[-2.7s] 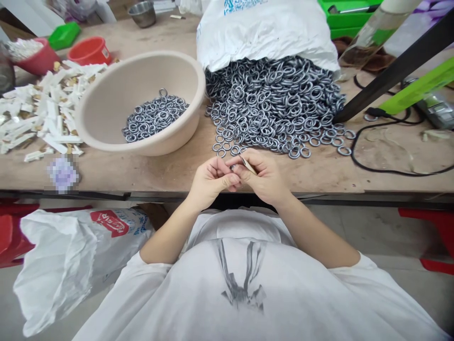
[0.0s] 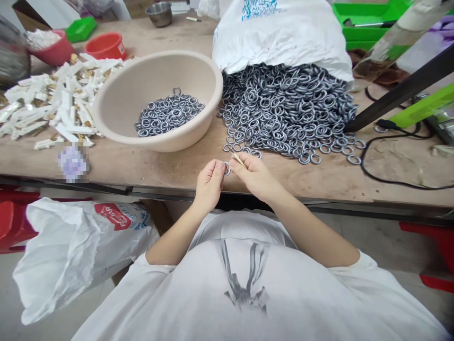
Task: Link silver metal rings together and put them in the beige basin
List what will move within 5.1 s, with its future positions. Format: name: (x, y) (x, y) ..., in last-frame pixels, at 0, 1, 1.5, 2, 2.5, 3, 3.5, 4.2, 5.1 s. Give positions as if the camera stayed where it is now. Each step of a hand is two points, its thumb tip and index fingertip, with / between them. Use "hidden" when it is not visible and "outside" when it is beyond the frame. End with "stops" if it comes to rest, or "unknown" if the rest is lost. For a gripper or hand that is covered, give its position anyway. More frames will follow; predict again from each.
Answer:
small knife with cream handle: (238, 160) (238, 152) (222, 142) (235, 162) (227, 173) (246, 150) (231, 146) (227, 150) (233, 161)
bunch of silver metal rings: (226, 169) (219, 176) (206, 179) (222, 178) (220, 180) (223, 189) (214, 183) (207, 171) (222, 169)
left hand: (224, 162)/(225, 176) (223, 163)/(222, 180) (203, 157)/(211, 167) (228, 160)/(226, 177) (218, 157)/(219, 184) (230, 170)/(219, 196) (220, 171)/(223, 170) (206, 149)/(206, 163) (224, 162)/(222, 174)
right hand: (224, 161)/(231, 170) (229, 152)/(236, 156) (223, 145)/(223, 148) (222, 165)/(224, 160) (227, 173)/(233, 183) (242, 145)/(243, 160) (235, 147)/(235, 147) (228, 152)/(224, 148) (223, 163)/(222, 161)

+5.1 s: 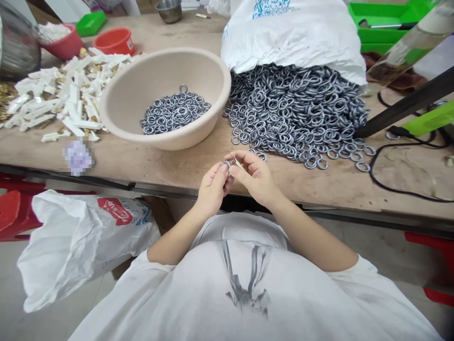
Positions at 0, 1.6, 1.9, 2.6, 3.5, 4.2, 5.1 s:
small knife with cream handle: (238, 163) (250, 150) (245, 155) (243, 165) (242, 169) (248, 161) (242, 177)
bunch of silver metal rings: (226, 170) (221, 184) (221, 174) (229, 183) (229, 187) (231, 179) (228, 180)
left hand: (229, 163)/(226, 175) (234, 169)/(226, 173) (236, 166)/(234, 168) (238, 168)/(234, 179) (240, 176)/(233, 181) (241, 168)/(233, 181) (238, 169)/(226, 180)
right hand: (228, 165)/(226, 162) (248, 154)/(251, 153) (237, 157)/(244, 167) (232, 169)/(235, 166) (229, 176)/(233, 173) (247, 161)/(244, 171) (234, 181)/(251, 190)

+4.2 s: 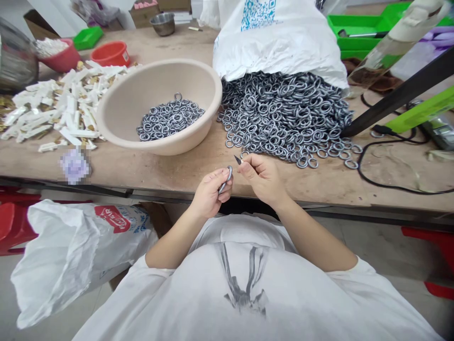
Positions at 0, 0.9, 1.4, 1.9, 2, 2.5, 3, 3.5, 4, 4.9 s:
small knife with cream handle: (241, 163) (236, 179) (247, 152) (247, 155) (246, 153) (239, 156) (240, 158) (241, 169) (246, 162) (236, 180)
bunch of silver metal rings: (226, 181) (223, 182) (228, 185) (220, 184) (217, 183) (217, 184) (229, 173) (228, 180) (231, 177) (223, 183)
left hand: (234, 169)/(228, 182) (232, 171)/(221, 182) (240, 178)/(230, 189) (229, 174)/(228, 179) (224, 173)/(226, 172) (225, 168)/(219, 175) (236, 168)/(230, 178) (236, 170)/(232, 186) (238, 172)/(230, 184) (226, 166)/(224, 180)
right hand: (239, 163)/(239, 173) (229, 183)/(245, 191) (241, 159)/(246, 166) (242, 158)/(246, 158) (245, 157)/(247, 156) (237, 162)/(244, 156) (232, 160)/(237, 175) (230, 174)/(227, 170) (233, 163)/(234, 168) (228, 184)/(239, 189)

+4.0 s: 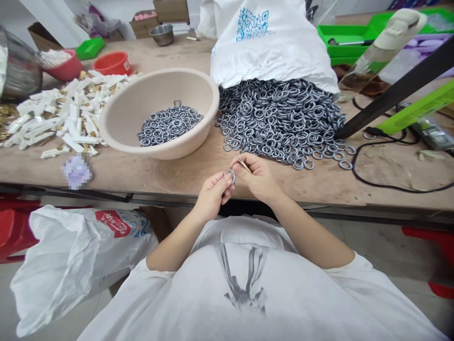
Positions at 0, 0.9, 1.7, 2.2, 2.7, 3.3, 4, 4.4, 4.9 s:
small knife with cream handle: (243, 165) (235, 182) (230, 181) (230, 181) (228, 177) (257, 153) (248, 167) (241, 169) (244, 173)
bunch of silver metal rings: (230, 179) (222, 185) (220, 184) (221, 184) (220, 184) (221, 188) (226, 181) (233, 176) (231, 183)
silver metal ring: (255, 162) (255, 162) (255, 162) (255, 162) (255, 162) (253, 162) (240, 171) hidden hidden
left hand: (236, 174)/(229, 186) (224, 169)/(222, 183) (220, 166)/(220, 184) (225, 166)/(222, 184) (225, 166)/(221, 186) (229, 174)/(227, 187) (238, 171)/(236, 178) (237, 170)/(236, 180) (237, 171)/(231, 185)
right hand: (231, 166)/(232, 171) (226, 186)/(237, 191) (223, 185)/(236, 190) (223, 186)/(237, 190) (229, 174)/(237, 182) (243, 159)/(250, 165) (235, 168)/(241, 182) (232, 177)/(228, 171) (242, 174)/(241, 183)

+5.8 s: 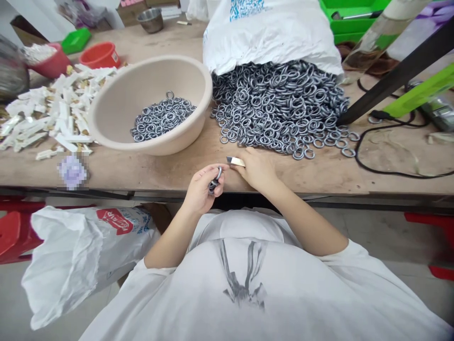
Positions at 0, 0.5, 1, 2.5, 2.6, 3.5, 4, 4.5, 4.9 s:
small knife with cream handle: (236, 161) (236, 162) (235, 165) (231, 175) (231, 175) (258, 162) (258, 166) (253, 160) (263, 161)
bunch of silver metal rings: (215, 180) (208, 179) (207, 180) (222, 181) (222, 181) (142, 73) hidden hidden hidden
left hand: (222, 168)/(225, 169) (216, 164)/(213, 167) (216, 165)/(209, 166) (232, 168)/(224, 178) (232, 168)/(224, 177) (149, 87)/(151, 86) (227, 166)/(227, 167) (249, 175)/(249, 172) (253, 170)/(250, 173)
right hand: (234, 164)/(238, 160) (233, 168)/(237, 162) (233, 171)/(234, 167) (226, 181)/(242, 188) (225, 182)/(242, 190) (252, 166)/(252, 160) (252, 170)/(252, 165) (258, 164)/(252, 160) (255, 160)/(253, 162)

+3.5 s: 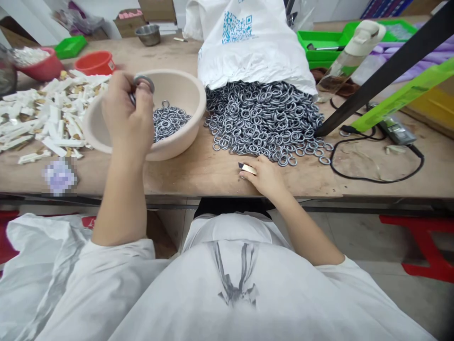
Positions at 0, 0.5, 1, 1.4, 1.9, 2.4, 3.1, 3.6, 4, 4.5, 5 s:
small knife with cream handle: (248, 169) (248, 172) (244, 166) (252, 167) (255, 159) (249, 161) (253, 159) (235, 146) (240, 162) (236, 173) (227, 181)
small bunch of silver metal rings: hidden hidden hidden (241, 171) (245, 174) (238, 168) (244, 185) (222, 179) (228, 170) (226, 179) (226, 175)
left hand: (148, 99)/(149, 98) (219, 171)/(219, 173) (240, 181)/(240, 177) (243, 175)/(240, 178) (244, 160)/(247, 184) (241, 158)/(235, 180) (245, 172)/(236, 192) (223, 170)/(226, 170) (229, 163)/(229, 175) (233, 168)/(230, 182) (230, 169)/(223, 183)
right hand: (243, 172)/(242, 167) (243, 176)/(242, 171) (248, 170)/(242, 166) (245, 167)/(243, 169) (245, 159)/(244, 168) (244, 163)/(244, 170) (249, 160)/(252, 174) (237, 148)/(237, 146) (226, 165)/(232, 174) (225, 172)/(231, 176) (224, 184)/(237, 191)

